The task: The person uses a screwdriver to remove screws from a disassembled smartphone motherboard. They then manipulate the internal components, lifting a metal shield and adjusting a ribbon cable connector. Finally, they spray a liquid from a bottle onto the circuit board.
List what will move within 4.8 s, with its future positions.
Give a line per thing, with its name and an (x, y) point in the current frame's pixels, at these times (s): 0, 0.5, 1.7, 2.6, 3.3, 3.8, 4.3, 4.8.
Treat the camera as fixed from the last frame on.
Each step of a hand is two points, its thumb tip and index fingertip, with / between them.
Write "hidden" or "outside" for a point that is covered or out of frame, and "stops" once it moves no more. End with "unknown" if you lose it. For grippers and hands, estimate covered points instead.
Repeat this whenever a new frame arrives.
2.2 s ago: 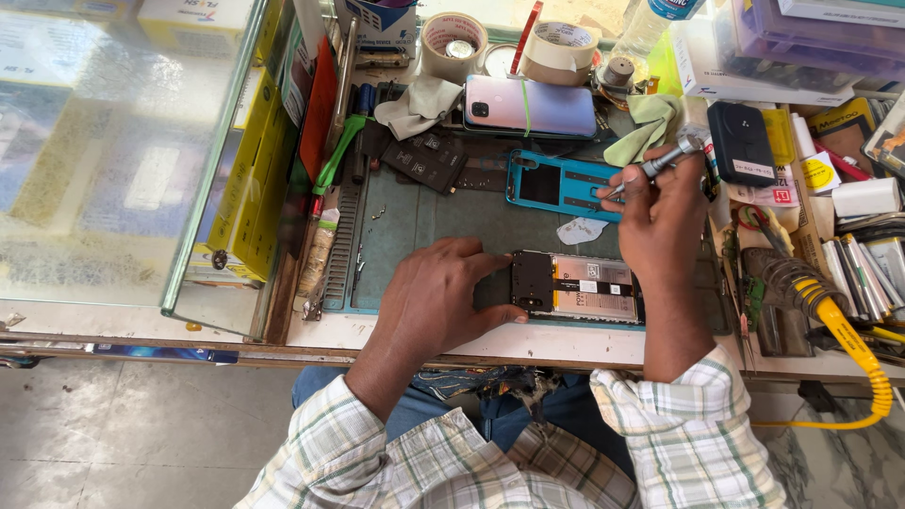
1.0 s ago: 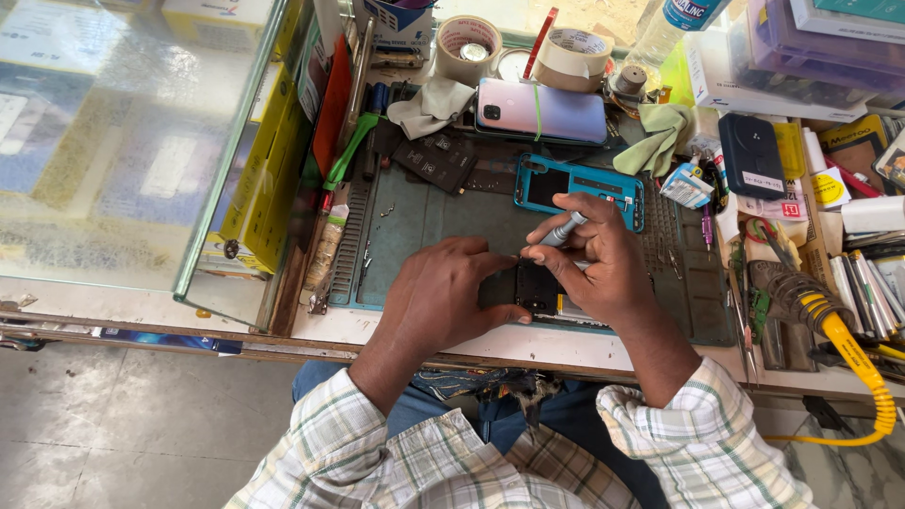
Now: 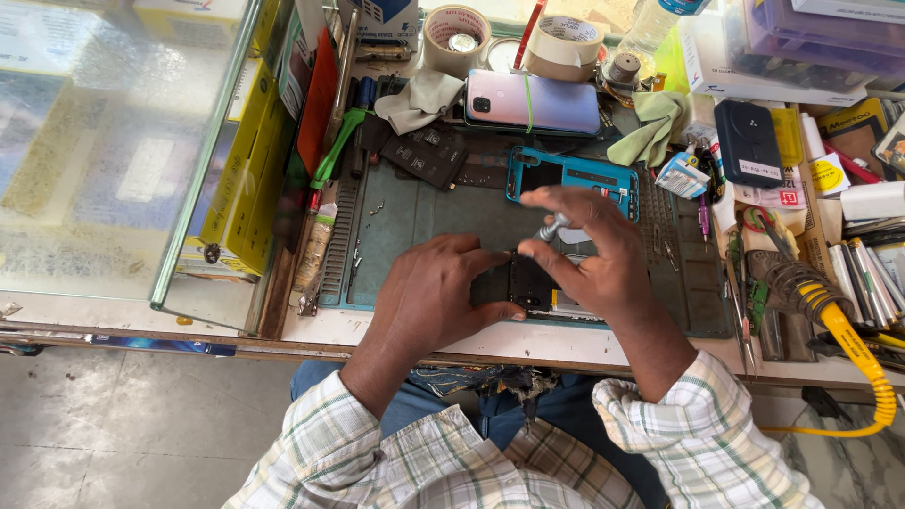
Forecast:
grey precision screwdriver: (549, 230) (548, 226) (549, 225) (550, 222) (548, 221) (549, 224) (552, 221) (573, 211)
right hand: (527, 245)/(541, 195) (553, 239)/(544, 181) (568, 245)/(544, 182) (563, 244)/(548, 179) (561, 242)/(548, 172) (546, 236)/(545, 181) (534, 241)/(550, 174) (559, 224)/(600, 148)

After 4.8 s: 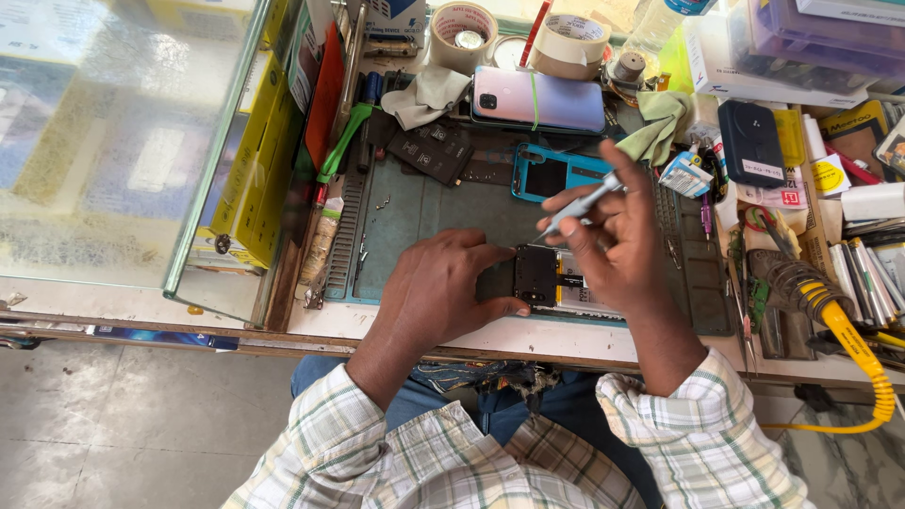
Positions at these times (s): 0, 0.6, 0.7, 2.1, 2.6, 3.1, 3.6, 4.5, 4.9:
grey precision screwdriver: (580, 206) (670, 168) (673, 169) (556, 247) (557, 245) (546, 250) (551, 244) stops
right hand: (566, 219)/(608, 144) (648, 170)/(666, 157) (651, 167)/(668, 159) (526, 271)/(549, 214) (530, 271)/(551, 211) (539, 263)/(532, 215) (569, 248)/(541, 202) (554, 251)/(545, 192) (566, 246)/(541, 192)

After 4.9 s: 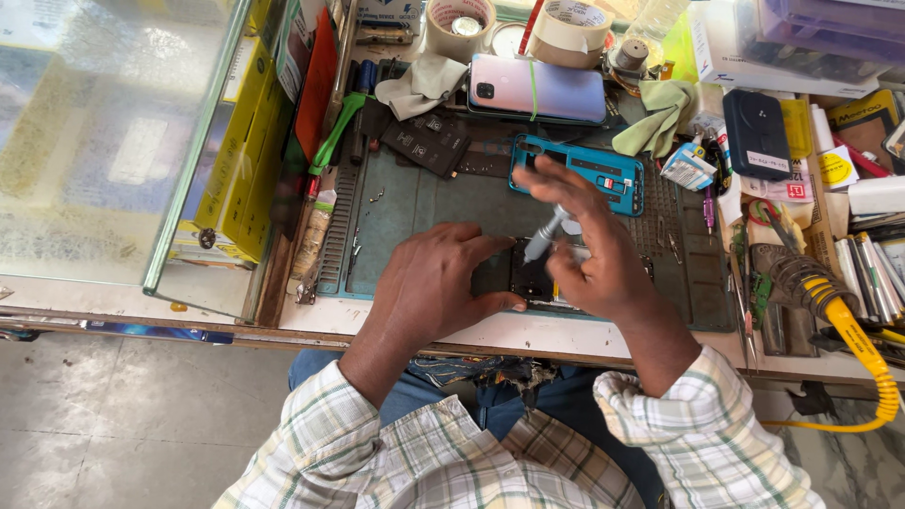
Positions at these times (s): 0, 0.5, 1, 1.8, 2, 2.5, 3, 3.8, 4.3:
grey precision screwdriver: (543, 236) (542, 237) (548, 234) (547, 235) (546, 231) (575, 213) (675, 163) (563, 239) (539, 257)
left hand: (519, 313)/(506, 243) (519, 312)/(506, 244) (520, 311)/(509, 243) (518, 311)/(507, 244) (519, 313)/(504, 249) (516, 315)/(504, 248) (516, 313)/(506, 243) (496, 272)/(506, 245) (498, 278)/(505, 245)
right hand: (561, 243)/(535, 187) (559, 246)/(537, 190) (537, 248)/(540, 191) (529, 257)/(539, 187) (535, 256)/(546, 173) (565, 229)/(609, 139) (651, 162)/(671, 152) (539, 264)/(569, 192) (517, 287)/(536, 227)

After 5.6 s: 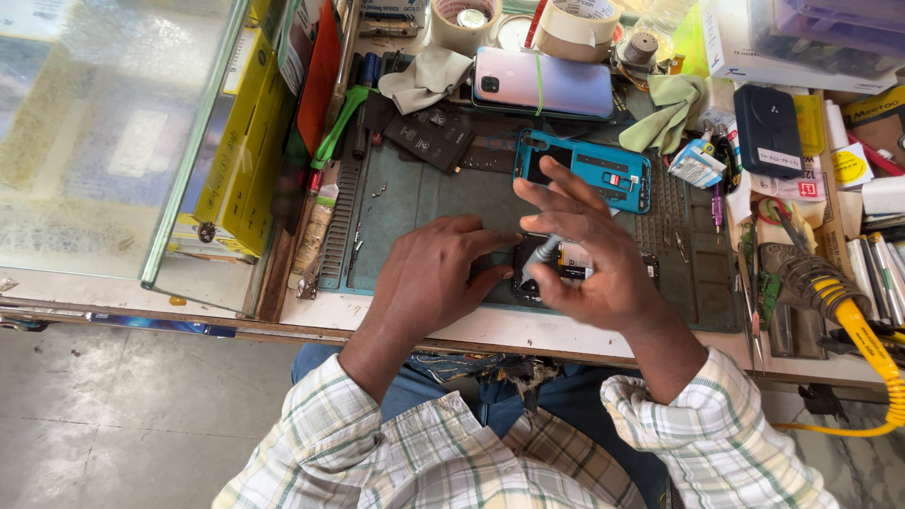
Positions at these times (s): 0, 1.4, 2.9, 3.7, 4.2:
left hand: (505, 275)/(507, 243) (507, 275)/(514, 243) (509, 276)/(515, 244) (507, 275)/(512, 244) (504, 273)/(491, 257)
right hand: (526, 264)/(527, 217) (562, 257)/(526, 212) (536, 268)/(529, 218) (525, 277)/(532, 219) (542, 273)/(544, 190)

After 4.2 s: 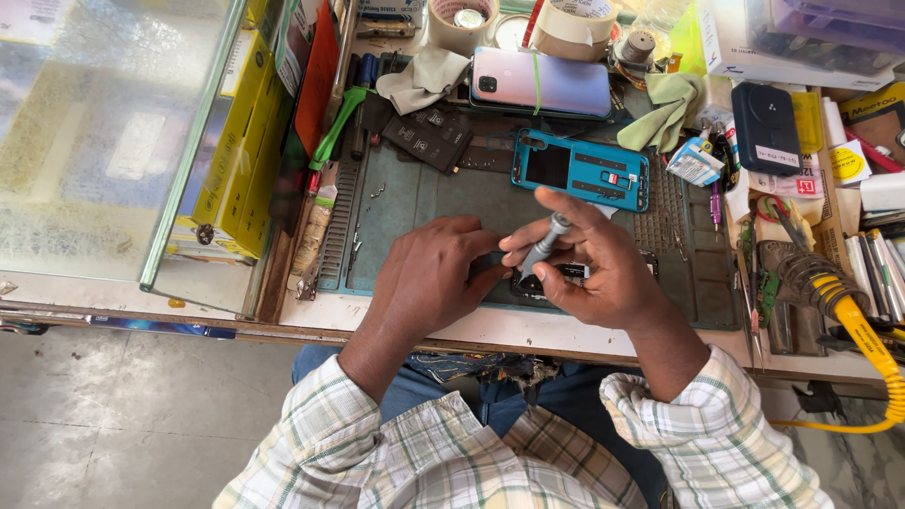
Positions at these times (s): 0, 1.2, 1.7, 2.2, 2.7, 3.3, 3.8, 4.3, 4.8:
grey precision screwdriver: (542, 247) (724, 158) (721, 252) hidden hidden (741, 272) stops
small metal pry blade: (680, 245) (680, 245) (680, 245) (680, 245) (665, 235) (573, 301) (544, 323) stops
left hand: (502, 272)/(489, 257) (498, 279)/(505, 245) (493, 274)/(503, 232) (488, 272)/(504, 237) (489, 273)/(500, 239) (516, 312)/(511, 221) (508, 318)/(519, 228) (513, 311)/(521, 231) (526, 308)/(527, 234)
right hand: (539, 272)/(540, 189) (710, 144)/(728, 140) (695, 263)/(734, 251) (675, 244)/(683, 239) (659, 224)/(676, 224) (585, 294)/(580, 272) (550, 312)/(556, 302) (547, 314)/(559, 315) (540, 314)/(553, 322)

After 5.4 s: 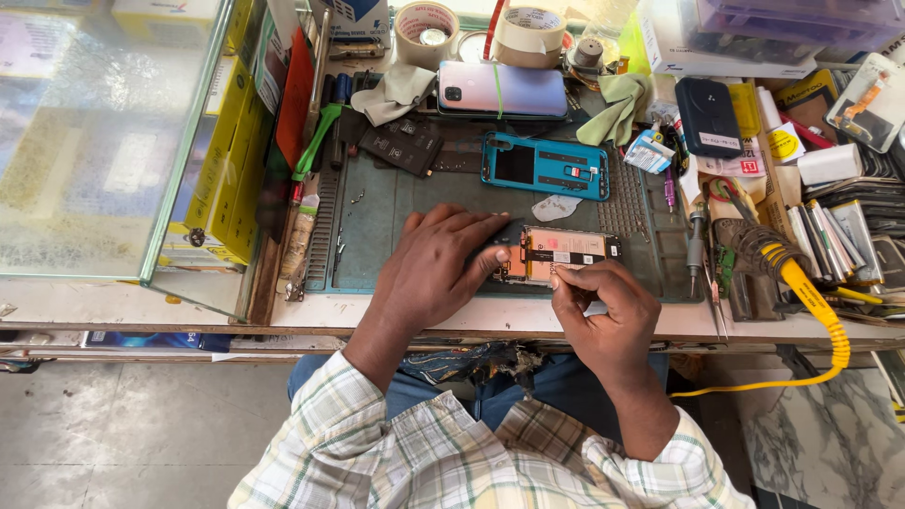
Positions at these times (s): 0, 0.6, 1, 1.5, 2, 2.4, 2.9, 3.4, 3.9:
black motherboard shield cover: (493, 239) (469, 208) (451, 198) (517, 166) stops
left hand: (508, 254)/(499, 210) (452, 207)/(446, 208) (433, 196)/(426, 193) (502, 146)/(490, 145) (524, 146)/(500, 132) (515, 288)/(500, 206) (507, 290)/(505, 208) (530, 264)/(489, 253) (531, 261)/(487, 264)
right hand: (557, 280)/(561, 271) (592, 257)/(588, 243) (640, 243)/(636, 227) (638, 245)/(635, 227) (641, 246)/(639, 226) (652, 239)/(652, 217) (576, 278)/(597, 212) (577, 283)/(599, 222) (575, 285)/(598, 223)

